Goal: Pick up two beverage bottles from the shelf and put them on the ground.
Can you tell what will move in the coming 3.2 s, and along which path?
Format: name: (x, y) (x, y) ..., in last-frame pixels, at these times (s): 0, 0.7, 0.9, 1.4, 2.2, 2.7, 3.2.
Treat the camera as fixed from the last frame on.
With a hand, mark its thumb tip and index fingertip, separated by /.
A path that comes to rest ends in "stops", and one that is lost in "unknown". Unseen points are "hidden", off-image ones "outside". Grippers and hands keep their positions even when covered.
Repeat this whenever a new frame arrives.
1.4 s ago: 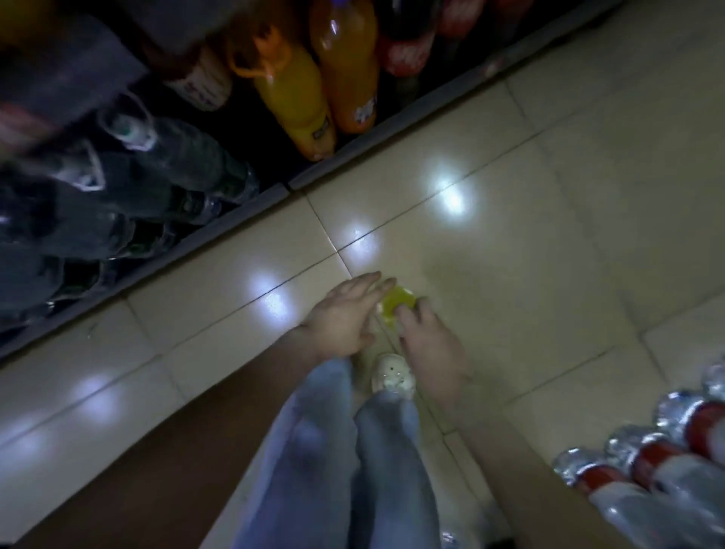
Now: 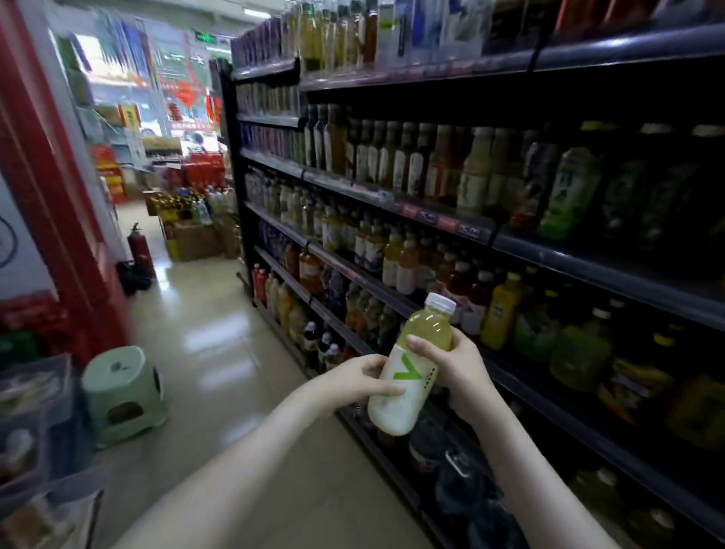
yellow-green drink bottle with white cap and green V label: (411, 364) (318, 257) (312, 246) (340, 248) (372, 250) (382, 254) (381, 250)
left hand: (407, 390)/(404, 373) (316, 265)/(320, 260) (308, 252)/(315, 246) (329, 252)/(344, 251) (371, 258)/(371, 246) (382, 265)/(375, 252) (375, 270)/(382, 239)
right hand: (405, 340)/(416, 329) (312, 244)/(323, 243) (309, 236)/(318, 239) (336, 239)/(349, 239) (378, 251)/(398, 231) (388, 259)/(405, 236) (385, 260)/(400, 233)

